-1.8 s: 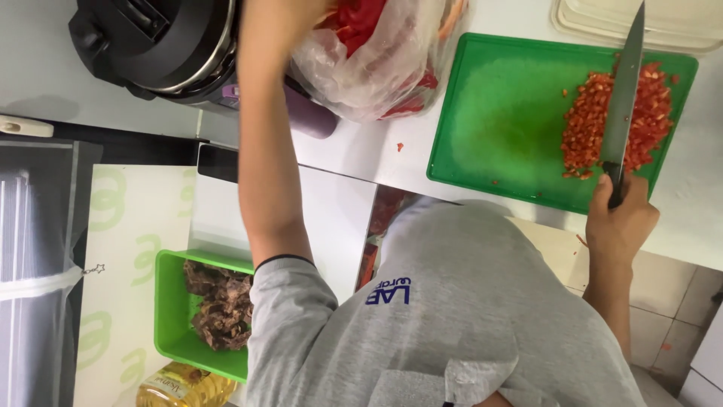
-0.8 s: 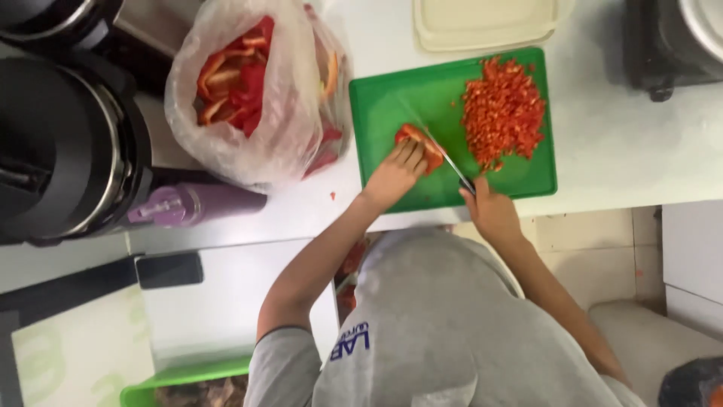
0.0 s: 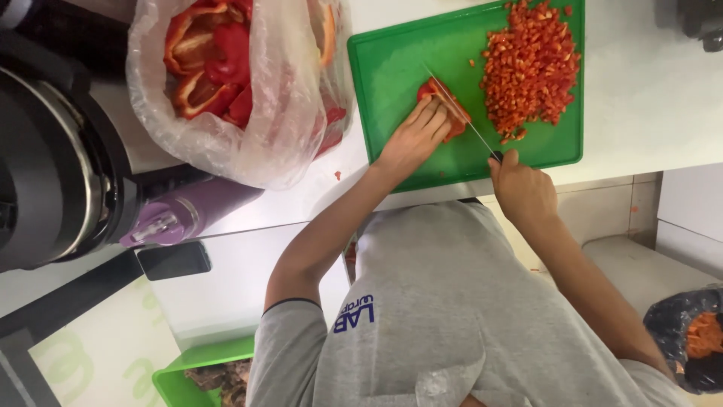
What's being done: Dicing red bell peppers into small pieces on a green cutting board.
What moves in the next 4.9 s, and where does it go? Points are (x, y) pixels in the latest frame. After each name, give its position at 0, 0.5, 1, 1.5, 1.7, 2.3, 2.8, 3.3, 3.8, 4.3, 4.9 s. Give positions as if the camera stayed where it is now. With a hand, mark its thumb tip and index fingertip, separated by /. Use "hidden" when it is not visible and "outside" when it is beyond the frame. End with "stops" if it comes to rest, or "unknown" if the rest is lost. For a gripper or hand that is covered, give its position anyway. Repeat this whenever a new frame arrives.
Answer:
black-handled kitchen knife: (465, 119) (454, 104) (453, 107) (445, 96) (440, 88) (446, 108) (431, 93) (429, 91) (434, 104) (426, 85) (433, 110)
red bell pepper piece: (444, 110) (439, 108) (436, 107) (435, 102) (434, 105) (432, 107) (430, 107) (428, 110) (429, 107) (425, 111) (425, 116)
left hand: (436, 134)/(445, 114) (433, 138)/(442, 119) (430, 136)/(439, 118) (430, 139)/(439, 117) (429, 138)/(438, 116) (427, 136)/(435, 116) (426, 136)/(433, 116) (425, 140)/(432, 122) (424, 137)/(430, 120) (424, 141)/(430, 123) (421, 145)/(425, 130)
right hand: (489, 161)/(510, 166) (475, 147)/(496, 147) (482, 151)/(502, 154) (466, 142)/(488, 143) (469, 139)/(489, 137) (472, 155)/(496, 158) (462, 142)/(484, 144) (454, 136)/(477, 137) (456, 145)/(481, 146) (444, 117)/(466, 121) (460, 151)/(485, 154)

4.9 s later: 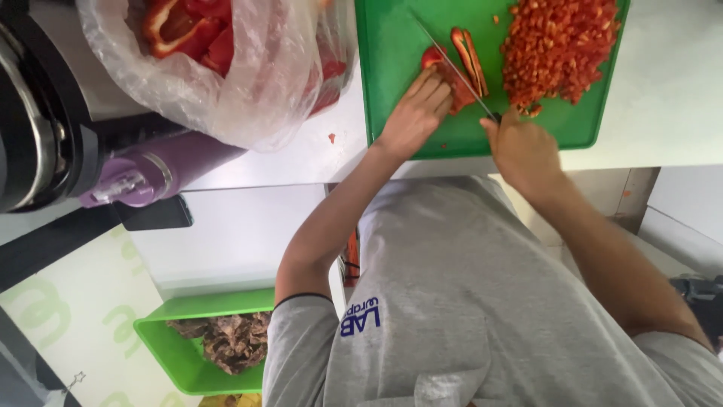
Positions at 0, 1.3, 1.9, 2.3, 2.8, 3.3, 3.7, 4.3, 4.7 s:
black-handled kitchen knife: (456, 71) (455, 49) (480, 81) (492, 105) (472, 95) (461, 88) (457, 89) (437, 66) (439, 53)
red bell pepper piece: (448, 78) (447, 84) (464, 84) (452, 69) (442, 86) (444, 78) (447, 73) stops
left hand: (440, 112)/(446, 95) (437, 116)/(452, 88) (462, 91)/(485, 67) (468, 86)/(492, 79) (423, 118)/(442, 95) (430, 109)/(444, 89) (429, 105)/(442, 87) (431, 110)/(441, 94) (431, 111)/(442, 91)
right hand: (480, 122)/(507, 127) (472, 100)/(497, 106) (493, 130)/(514, 130) (513, 162)/(532, 159) (500, 160)/(513, 144) (487, 148)/(505, 150) (483, 151)/(504, 156) (460, 120)/(482, 128) (464, 113)/(488, 117)

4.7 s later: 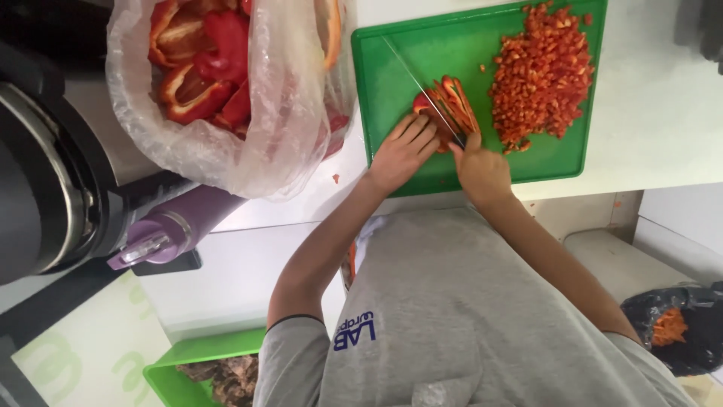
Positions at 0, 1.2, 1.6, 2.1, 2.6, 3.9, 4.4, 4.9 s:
black-handled kitchen knife: (429, 99) (450, 130) (439, 119) (434, 109) (421, 104) (426, 113) (444, 128) (451, 125)
right hand: (456, 152)/(478, 154) (475, 179)/(499, 183) (458, 158)/(481, 161) (454, 155)/(479, 155) (448, 150)/(472, 150) (451, 160)/(474, 161) (466, 179)/(488, 176) (475, 184)/(497, 186)

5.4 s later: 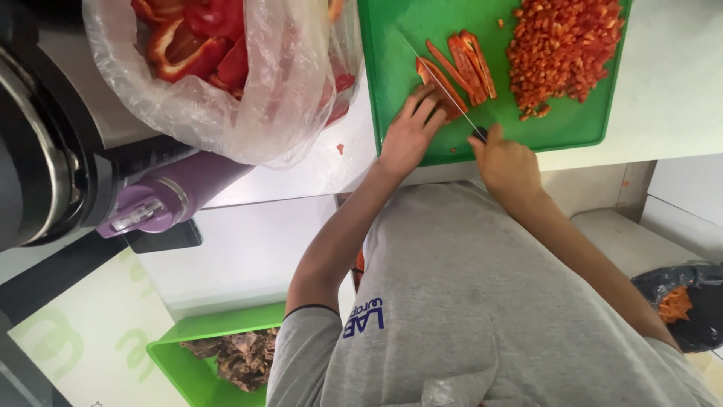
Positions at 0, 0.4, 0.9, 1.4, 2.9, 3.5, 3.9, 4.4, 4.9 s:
black-handled kitchen knife: (445, 90) (456, 102) (459, 99) (448, 98) (437, 78) (438, 81) (431, 56) (456, 113) (448, 111)
right hand: (470, 142)/(494, 144) (479, 158)/(505, 155) (484, 153)/(503, 155) (473, 149)/(497, 150) (463, 127)/(484, 129) (457, 125)/(483, 126) (448, 98)/(469, 98) (479, 165)/(496, 160) (467, 162)/(491, 159)

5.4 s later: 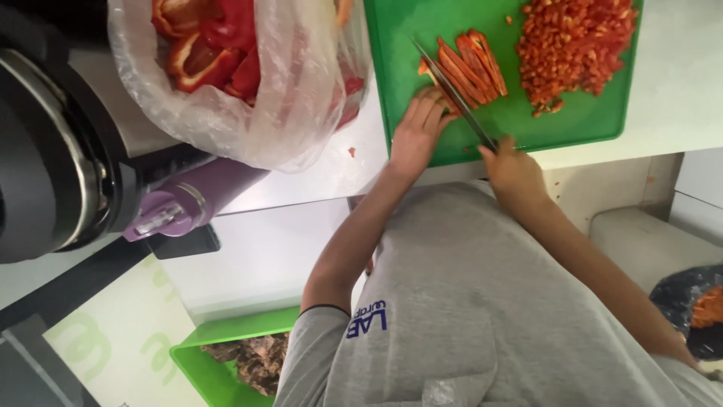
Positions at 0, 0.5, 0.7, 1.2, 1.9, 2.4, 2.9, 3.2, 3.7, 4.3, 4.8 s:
black-handled kitchen knife: (455, 98) (432, 62) (450, 67) (505, 98) (544, 90) (637, 110) (649, 111) (629, 84) (533, 70) (500, 69) (503, 62)
red bell pepper piece: (461, 75) (468, 73) (470, 76) (465, 80) (469, 85) (470, 78) (478, 57) (470, 53) (476, 66) (468, 68) (459, 72)
left hand: (451, 116)/(446, 99) (454, 117)/(454, 97) (459, 116)/(454, 99) (429, 103)/(442, 81) (430, 99)/(455, 77) (437, 98)/(488, 71) (470, 66)/(486, 42) (474, 74)/(470, 39) (484, 93)/(476, 49) (485, 91)/(482, 42) (479, 85)/(471, 47)
right hand: (479, 145)/(502, 144) (455, 109)/(479, 109) (472, 119)/(494, 119) (518, 152)/(532, 154) (550, 142)/(550, 154) (596, 153)/(599, 153) (610, 152)/(611, 156) (599, 135)/(603, 138) (548, 134)/(560, 123) (519, 136)/(535, 113) (522, 129)/(530, 113)

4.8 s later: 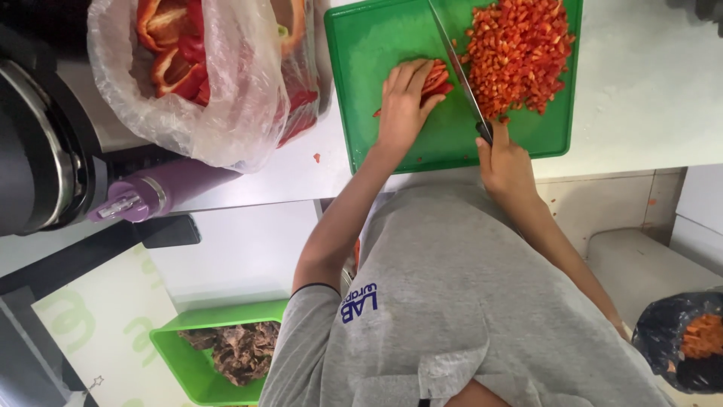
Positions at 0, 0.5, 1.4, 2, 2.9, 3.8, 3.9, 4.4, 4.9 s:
black-handled kitchen knife: (461, 75) (445, 86) (429, 58) (425, 78) (428, 78) (423, 78) (422, 80) (416, 56) (422, 81)
red bell pepper piece: (420, 84) (414, 82) (407, 83) (400, 80) (396, 73) (397, 79) stops
left hand: (441, 96)/(429, 60) (434, 92)/(429, 60) (425, 88)/(422, 64) (419, 85)/(414, 57) (418, 79)/(411, 55) (420, 86)/(411, 63) (421, 86)/(411, 64) (422, 91)/(411, 63) (416, 87)/(412, 72)
right hand: (480, 139)/(488, 124) (464, 146)/(479, 127) (442, 110)/(463, 114) (442, 132)/(466, 136) (448, 133)/(473, 132) (443, 134)/(468, 136) (443, 133)/(468, 135) (436, 112)/(459, 112) (441, 133)/(466, 133)

